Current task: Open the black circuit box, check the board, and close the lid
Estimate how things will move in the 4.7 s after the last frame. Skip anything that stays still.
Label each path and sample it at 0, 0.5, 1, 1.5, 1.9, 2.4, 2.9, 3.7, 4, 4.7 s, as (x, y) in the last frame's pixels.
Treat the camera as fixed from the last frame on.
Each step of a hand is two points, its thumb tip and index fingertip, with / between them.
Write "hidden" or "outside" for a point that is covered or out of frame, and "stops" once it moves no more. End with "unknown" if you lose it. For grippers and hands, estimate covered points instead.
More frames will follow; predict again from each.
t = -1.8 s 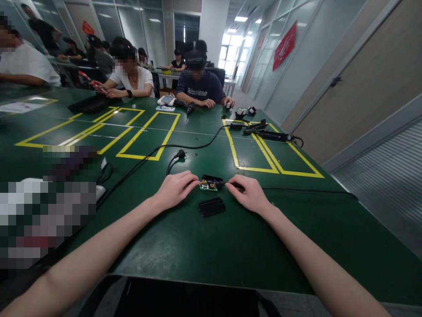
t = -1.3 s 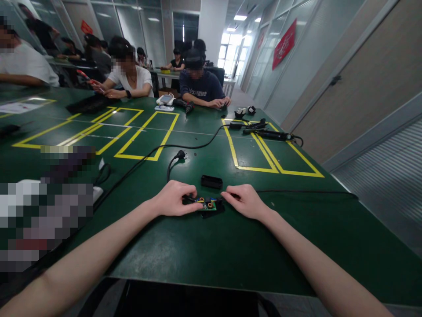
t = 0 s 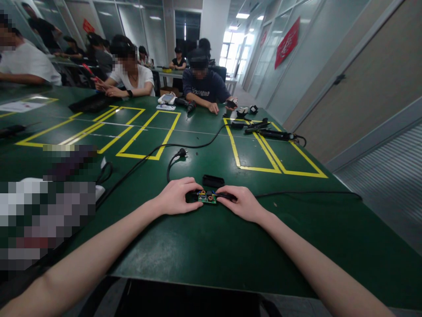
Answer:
black plastic box lid: (213, 181) (213, 181) (213, 181) (211, 186) (210, 190) (208, 197) (207, 198) (210, 197) stops
left hand: (201, 203)/(203, 193) (199, 195)/(196, 199) (200, 195)/(195, 200) (200, 195)/(207, 179) (200, 196)/(207, 184) (199, 201)/(207, 193) (201, 207)/(208, 194) (205, 203)/(208, 191) (208, 204)/(207, 194) (209, 207)/(209, 195)
right hand: (217, 198)/(214, 196) (218, 195)/(216, 199) (219, 185)/(215, 176) (219, 190)/(211, 183) (217, 194)/(209, 185) (214, 205)/(208, 200) (214, 206)/(210, 202) (214, 205)/(207, 193) (213, 205)/(209, 194) (212, 208)/(208, 196)

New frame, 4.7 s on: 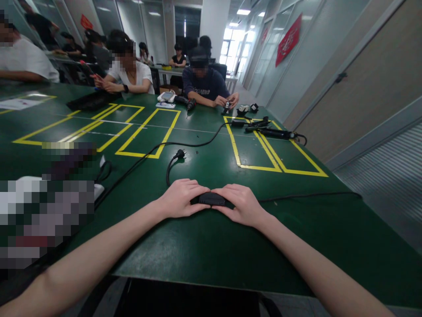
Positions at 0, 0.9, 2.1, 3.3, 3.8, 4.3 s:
black plastic box lid: (211, 198) (214, 196) (215, 198) (210, 185) stops
left hand: (210, 206)/(209, 194) (206, 199)/(212, 191) (211, 206)/(216, 194) (207, 190)/(211, 181) stops
right hand: (213, 207)/(208, 195) (213, 208)/(211, 190) (212, 215)/(213, 190) (226, 199)/(217, 182) (224, 200)/(223, 189) (224, 205)/(225, 202)

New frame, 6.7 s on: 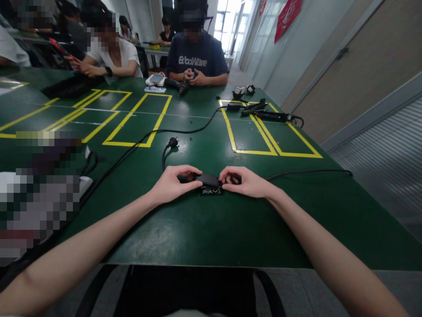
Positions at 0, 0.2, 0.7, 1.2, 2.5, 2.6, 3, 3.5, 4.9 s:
black plastic box lid: (208, 180) (211, 185) (214, 185) (215, 185) (210, 181) (211, 181) (214, 180) (208, 177) (317, 150)
black plastic box base: (211, 193) (212, 192) (215, 192) (215, 192) (210, 187) (211, 187) (214, 187) (209, 183) (315, 157)
left hand: (202, 184)/(204, 175) (206, 189)/(205, 180) (208, 193)/(209, 180) (208, 196)/(210, 182) (207, 188)/(210, 176) (207, 187)/(209, 176) (205, 186)/(214, 176) (205, 185)/(205, 174) (200, 185)/(207, 181)
right hand: (221, 188)/(221, 184) (221, 187)/(220, 183) (224, 195)/(220, 183) (226, 194)/(222, 184) (212, 188)/(207, 179) (211, 191)/(207, 178) (214, 181)/(208, 181) (211, 185)/(208, 176) (303, 155)/(313, 151)

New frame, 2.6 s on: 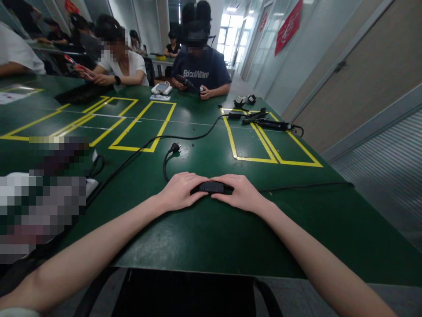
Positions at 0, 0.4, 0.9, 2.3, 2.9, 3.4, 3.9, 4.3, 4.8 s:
green circuit board with attached power cord: hidden hidden hidden hidden hidden (298, 167) (284, 169) (219, 198) (213, 198)
black plastic box lid: (212, 187) (215, 186) (209, 183) (316, 159) (309, 161) (305, 163) (289, 161) (215, 184) (207, 182)
black plastic box base: (212, 193) (216, 194) (209, 189) (314, 166) (305, 169) (299, 172) (285, 173) (213, 207) (207, 203)
left hand: (207, 192)/(210, 182) (205, 191)/(214, 182) (206, 191)/(206, 179) (201, 190)/(208, 186) (201, 191)/(208, 187) (201, 191)/(208, 188) (201, 192)/(207, 189) (206, 202)/(207, 189) (203, 197)/(203, 193)
right hand: (211, 196)/(208, 183) (215, 187)/(208, 187) (212, 191)/(208, 182) (302, 163)/(313, 160) unknown

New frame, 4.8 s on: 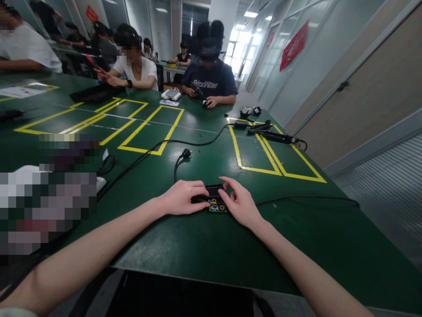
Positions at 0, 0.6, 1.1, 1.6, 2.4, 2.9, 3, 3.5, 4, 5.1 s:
green circuit board with attached power cord: (217, 205) (217, 192) (215, 196) (213, 191) (210, 193) (211, 192) (210, 194) (210, 200) stops
black plastic box lid: (214, 189) (213, 180) stops
black plastic box base: (218, 210) (218, 203) (216, 210) (216, 210) (216, 210) (216, 210) (216, 210) (216, 210) (216, 210) (212, 203)
left hand: (208, 204)/(208, 200) (209, 200)/(207, 191) (205, 216)/(209, 188) (202, 190)/(203, 187) (204, 198)/(207, 187) (200, 195)/(201, 189) (198, 195)/(199, 192) (194, 198)/(197, 198) (195, 201)/(200, 201) (194, 197)/(197, 198)
right hand: (220, 190)/(217, 181) (220, 195)/(217, 189) (218, 198)/(217, 194) (222, 194)/(219, 188) (224, 194)/(216, 195) (226, 196)/(217, 194) (226, 196)/(218, 195) (223, 200)/(217, 201) (223, 202)/(218, 204) (221, 199)/(220, 201)

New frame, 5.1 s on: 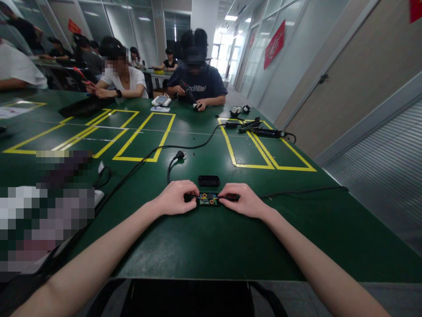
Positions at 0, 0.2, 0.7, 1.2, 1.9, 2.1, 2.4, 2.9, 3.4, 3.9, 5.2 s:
green circuit board with attached power cord: (208, 199) (209, 197) (210, 193) (210, 190) (210, 189) (208, 190) (209, 190) (210, 191) (211, 193) (212, 194) hidden
black plastic box lid: (208, 180) (208, 180) (208, 180) (208, 180) (208, 180) (208, 180) (210, 177) (212, 179) (213, 180) (213, 184) (214, 190)
black plastic box base: (208, 203) (209, 202) (211, 198) (211, 195) (214, 192) stops
left hand: (193, 200)/(196, 200) (194, 198)/(198, 197) (199, 193)/(200, 194) (199, 188)/(197, 193) (205, 195)/(203, 182) (205, 196)/(202, 184) (205, 197)/(203, 186) (205, 197)/(205, 185) (206, 198)/(206, 185) (205, 199)/(203, 190) (202, 200)/(205, 193)
right hand: (219, 199)/(218, 201) (220, 197)/(218, 197) (224, 194)/(221, 195) (222, 190)/(218, 193) (219, 188)/(215, 178) (215, 191)/(210, 183) (216, 192)/(213, 186) (220, 192)/(215, 189) (220, 192)/(216, 193) (225, 188)/(215, 183) (220, 201)/(215, 191)

